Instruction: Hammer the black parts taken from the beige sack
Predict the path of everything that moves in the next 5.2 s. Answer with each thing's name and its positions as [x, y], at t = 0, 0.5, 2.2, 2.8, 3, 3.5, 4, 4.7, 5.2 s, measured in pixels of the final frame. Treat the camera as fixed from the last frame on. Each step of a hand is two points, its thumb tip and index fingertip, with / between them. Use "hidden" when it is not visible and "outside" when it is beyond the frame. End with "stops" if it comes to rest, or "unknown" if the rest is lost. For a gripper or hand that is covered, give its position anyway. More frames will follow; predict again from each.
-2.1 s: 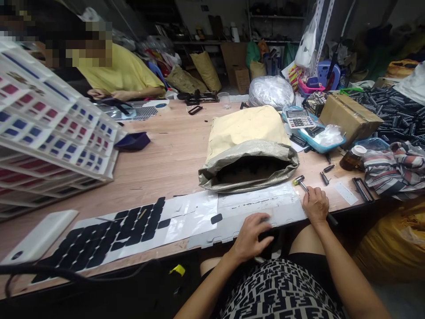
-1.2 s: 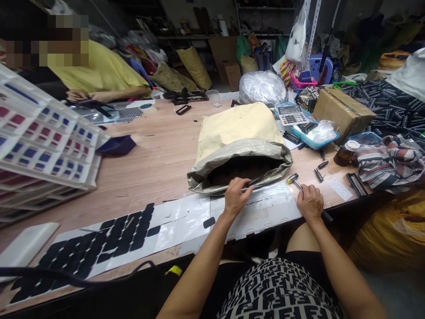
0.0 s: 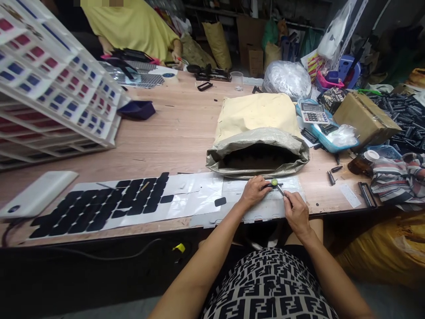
small yellow-tipped hammer: [283, 193] [313, 185] [314, 190] [314, 188] [315, 189] [284, 193] [285, 192] [315, 187] [315, 188]
black plastic part: hidden hidden hidden [273, 186] [274, 186] [272, 184] [273, 184] [273, 210] hidden
right hand: [286, 198]/[283, 192] [313, 190]/[311, 185] [315, 192]/[315, 188] [315, 191]/[316, 187] [315, 191]/[314, 186] [289, 197]/[285, 191] [289, 196]/[286, 191] [316, 190]/[316, 186] [315, 190]/[316, 186]

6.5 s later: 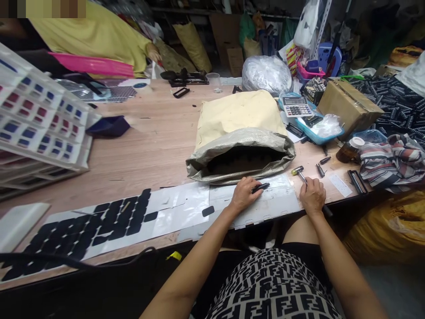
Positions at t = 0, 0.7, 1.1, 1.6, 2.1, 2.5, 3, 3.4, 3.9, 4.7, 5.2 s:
small yellow-tipped hammer: [305, 181] [275, 190] [270, 192] [302, 179] [303, 180] [303, 180] [302, 181] [302, 181] [286, 186] [272, 190] [303, 179]
black plastic part: [261, 187] [262, 183] [258, 184] [261, 184] [262, 229] hidden hidden hidden hidden hidden hidden
black plastic part: hidden hidden hidden hidden hidden hidden hidden [263, 184] [263, 183] [261, 183] [266, 202]
left hand: [261, 188]/[261, 185] [261, 185]/[263, 181] [261, 185]/[262, 182] [261, 187]/[262, 183] [260, 233]/[264, 228] [255, 195]/[256, 193] [249, 158]/[245, 158] [259, 186]/[260, 184] [259, 185]/[260, 182] [260, 186]/[261, 183] [264, 205]/[263, 201]
right hand: [305, 184]/[306, 179] [279, 193]/[275, 187] [274, 194]/[270, 189] [305, 182]/[304, 178] [304, 184]/[304, 179] [304, 184]/[304, 179] [304, 185]/[304, 180] [304, 185]/[304, 179] [290, 189]/[287, 183] [276, 194]/[272, 188] [304, 183]/[304, 178]

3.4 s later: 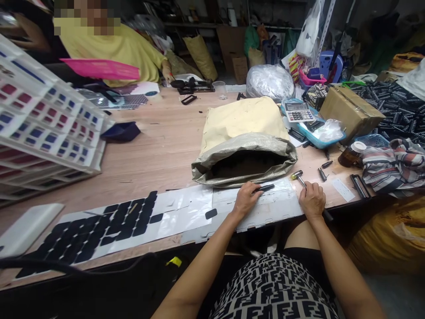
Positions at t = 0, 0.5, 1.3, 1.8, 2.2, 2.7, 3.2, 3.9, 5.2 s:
small yellow-tipped hammer: [304, 185] [287, 190] [273, 193] [305, 183] [304, 183] [304, 184] [303, 185] [308, 187] [296, 185]
black plastic part: [265, 188] [265, 187] [263, 186] [267, 206] hidden hidden hidden hidden hidden
left hand: [261, 190]/[261, 188] [261, 189]/[262, 186] [262, 190]/[262, 186] [265, 209]/[264, 205] [262, 239]/[264, 233] [253, 157]/[252, 159] [255, 154]/[252, 154] [266, 190]/[266, 186] [264, 189]/[265, 185]
right hand: [306, 189]/[305, 183] [292, 193]/[288, 186] [277, 197]/[273, 192] [306, 187]/[306, 182] [306, 187]/[306, 181] [306, 188]/[305, 182] [305, 188]/[304, 182] [310, 193]/[313, 190] [300, 190]/[298, 183]

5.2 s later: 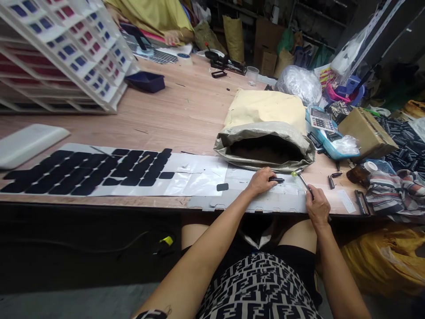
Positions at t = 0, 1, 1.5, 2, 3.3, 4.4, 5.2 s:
small yellow-tipped hammer: [307, 187] [312, 187] [311, 188] [311, 189] [288, 191] [309, 188] [309, 189]
black plastic part: hidden hidden hidden [276, 182] [273, 179] [273, 234] hidden
left hand: [275, 182]/[277, 179] [274, 196]/[274, 192] [286, 157]/[280, 157] [275, 182]/[275, 180] [274, 182]/[276, 181] [273, 235]/[274, 234] [260, 147]/[258, 146]
right hand: [310, 192]/[309, 185] [314, 193]/[314, 187] [313, 195]/[313, 189] [312, 195]/[312, 189] [294, 197]/[289, 190] [311, 194]/[311, 188] [311, 194]/[311, 188]

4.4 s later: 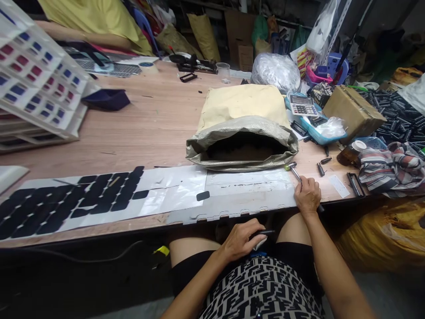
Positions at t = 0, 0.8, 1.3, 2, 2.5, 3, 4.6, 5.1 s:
small yellow-tipped hammer: [299, 178] [299, 179] [299, 180] [299, 179] [277, 185] [274, 185] [291, 182] [292, 182]
left hand: [263, 234]/[266, 232] [240, 144]/[238, 143] [239, 147]/[234, 147] [259, 178]/[262, 174] [259, 177]/[263, 174] [259, 176]/[263, 174] [229, 146]/[226, 146] [227, 150]/[223, 147]
right hand: [302, 184]/[301, 178] [301, 184]/[301, 177] [301, 184]/[301, 178] [301, 183]/[301, 177] [283, 191]/[278, 185] [279, 189]/[275, 183] [294, 185]/[294, 181] [294, 186]/[294, 183]

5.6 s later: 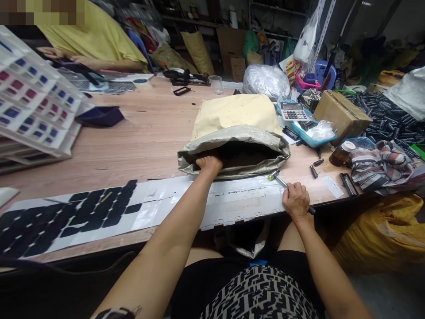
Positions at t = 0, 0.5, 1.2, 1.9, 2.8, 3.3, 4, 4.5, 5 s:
small yellow-tipped hammer: [285, 185] [285, 185] [274, 190] [274, 186] [288, 184] [287, 184] [287, 185] [287, 183] [274, 186]
left hand: [223, 159]/[218, 158] [254, 185]/[255, 182] [255, 183]/[256, 179] [256, 184]/[255, 179] [251, 238]/[255, 228] [221, 161]/[217, 160] [229, 161]/[227, 159] [254, 184]/[254, 179] [255, 182]/[256, 178]
right hand: [287, 189]/[287, 186] [287, 188]/[287, 185] [278, 195]/[273, 188] [278, 191]/[275, 185] [290, 189]/[290, 184] [290, 189]/[290, 184] [290, 189]/[290, 184] [290, 188]/[290, 182] [278, 191]/[273, 184]

